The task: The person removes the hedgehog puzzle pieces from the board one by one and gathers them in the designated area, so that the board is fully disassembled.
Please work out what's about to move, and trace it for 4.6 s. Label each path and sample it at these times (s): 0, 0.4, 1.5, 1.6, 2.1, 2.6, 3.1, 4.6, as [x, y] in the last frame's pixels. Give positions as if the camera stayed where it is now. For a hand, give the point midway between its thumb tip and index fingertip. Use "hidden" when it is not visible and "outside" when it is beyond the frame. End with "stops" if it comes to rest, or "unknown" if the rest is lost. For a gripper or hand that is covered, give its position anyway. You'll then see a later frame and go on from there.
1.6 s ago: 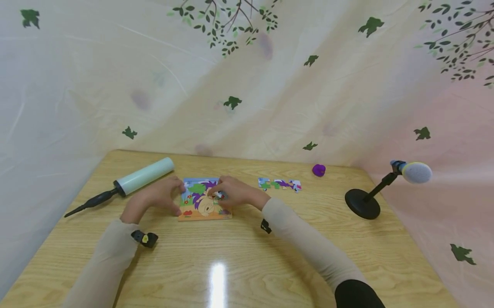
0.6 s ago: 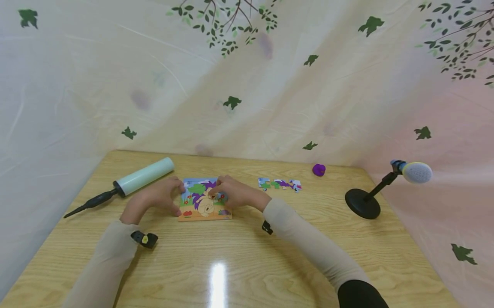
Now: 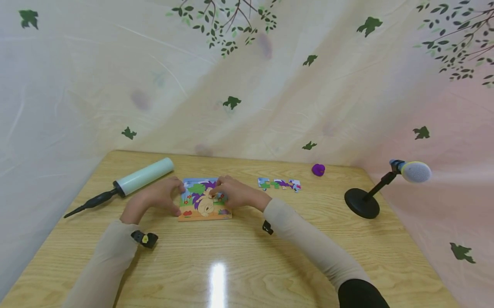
puzzle piece with hedgehog nose and flower: [218, 196] [223, 195] [261, 194] [266, 195] [288, 200] [297, 199] stops
right hand: [219, 199] [223, 197] [265, 196] [269, 197] [289, 201] [298, 200] [301, 200] [234, 195]

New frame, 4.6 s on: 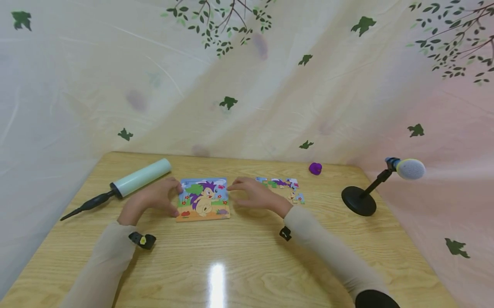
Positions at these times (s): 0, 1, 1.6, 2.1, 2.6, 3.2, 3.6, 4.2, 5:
puzzle piece with beige hedgehog body: [204, 198] [204, 198] [204, 198] [203, 199] [205, 197] [206, 198] [206, 198] [224, 197] [262, 200]
right hand: [232, 195] [205, 199] [203, 201] [202, 202] [204, 198] [206, 197] [207, 197] [225, 198] [264, 200]

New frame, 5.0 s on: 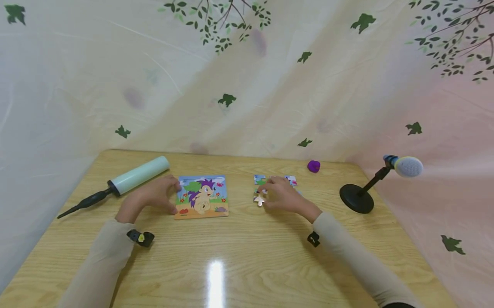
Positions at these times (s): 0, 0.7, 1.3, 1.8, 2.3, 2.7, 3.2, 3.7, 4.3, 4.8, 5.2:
puzzle piece with beige hedgehog body: [260, 198] [280, 197] [280, 194] stops
right hand: [262, 198] [281, 197] [281, 195] [281, 195] [275, 194] [258, 194] [233, 195] [211, 198] [195, 196] [193, 198] [191, 199]

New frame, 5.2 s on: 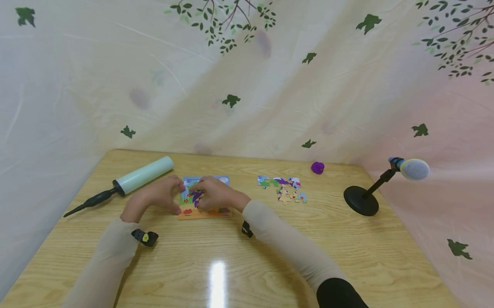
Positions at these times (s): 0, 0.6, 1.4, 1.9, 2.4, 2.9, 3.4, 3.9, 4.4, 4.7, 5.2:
puzzle piece with purple spines and flower: [191, 197] [191, 196] [191, 196] [191, 196] [195, 195] [212, 196] [233, 198] [253, 195] [264, 195] [267, 195] [268, 194]
right hand: [195, 199] [195, 199] [194, 197] [195, 196] [200, 196] [213, 198] [235, 199] [254, 195] [265, 195] stops

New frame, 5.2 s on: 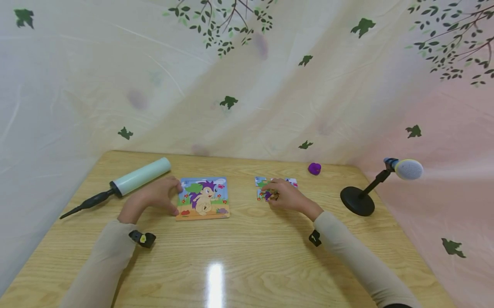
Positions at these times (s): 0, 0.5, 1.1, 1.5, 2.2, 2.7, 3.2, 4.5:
right hand: [266, 196] [266, 196] [265, 195] [255, 197] [222, 202] [215, 206] stops

